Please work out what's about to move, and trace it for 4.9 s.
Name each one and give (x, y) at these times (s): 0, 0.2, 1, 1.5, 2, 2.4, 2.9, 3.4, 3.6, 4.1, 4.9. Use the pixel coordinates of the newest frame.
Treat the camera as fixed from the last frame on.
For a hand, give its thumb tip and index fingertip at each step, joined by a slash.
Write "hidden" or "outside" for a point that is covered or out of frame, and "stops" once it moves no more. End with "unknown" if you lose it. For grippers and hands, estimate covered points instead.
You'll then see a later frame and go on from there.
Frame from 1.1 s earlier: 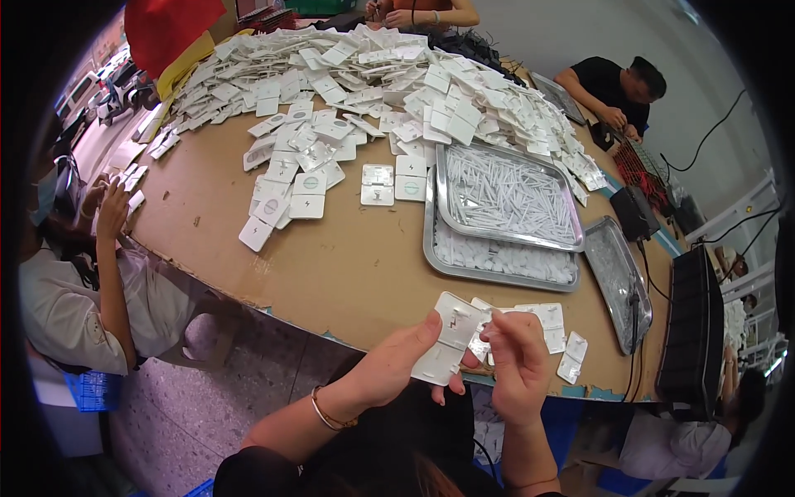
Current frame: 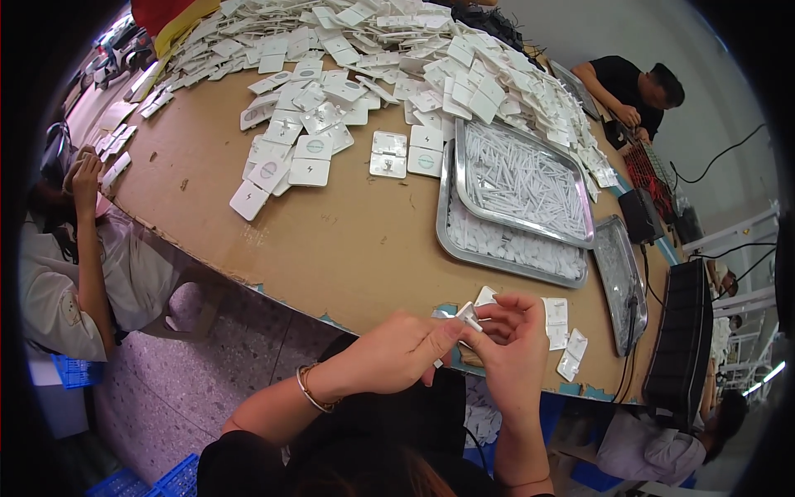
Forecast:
white hinged plastic card: (457, 326) (459, 340) (468, 334) (469, 333) (464, 334) (465, 330) (464, 334) (456, 333) (430, 291) (440, 299) (475, 305)
white hinged plastic card: (486, 301) (486, 301) (486, 301) (486, 301) (486, 301) (486, 301) (486, 301) (486, 301) (479, 314) (472, 311) (497, 305)
white hinged plastic card: hidden hidden (522, 310) (522, 310) (522, 310) (522, 310) (522, 310) (522, 310) (522, 310) (525, 327) (523, 320)
white hinged plastic card: (571, 355) (571, 355) (571, 355) (571, 355) (571, 355) (571, 355) (571, 355) (571, 355) (571, 355) (571, 355) (584, 329)
thin white plastic pin: (472, 323) (474, 324) (482, 326) (483, 325) (480, 324) (480, 325) (479, 327) (471, 332) (461, 321) (436, 296) (436, 296)
left hand: (459, 325)/(450, 361) (445, 314)/(467, 362) (462, 336)/(474, 334) (464, 335)/(469, 333) (452, 330)/(469, 330) (457, 332)/(466, 331) (456, 333)/(469, 332) (457, 338)/(463, 329) (439, 309)/(437, 282) (479, 347)/(491, 311) (365, 211)/(358, 183)
right hand: (462, 327)/(498, 299) (466, 332)/(484, 308) (468, 344)/(484, 334) (468, 344)/(479, 337) (470, 338)/(478, 333) (468, 333)/(495, 309) (468, 337)/(493, 314) (461, 332)/(480, 316) (473, 331)/(486, 310) (512, 347)/(542, 317) (579, 333)/(597, 316)

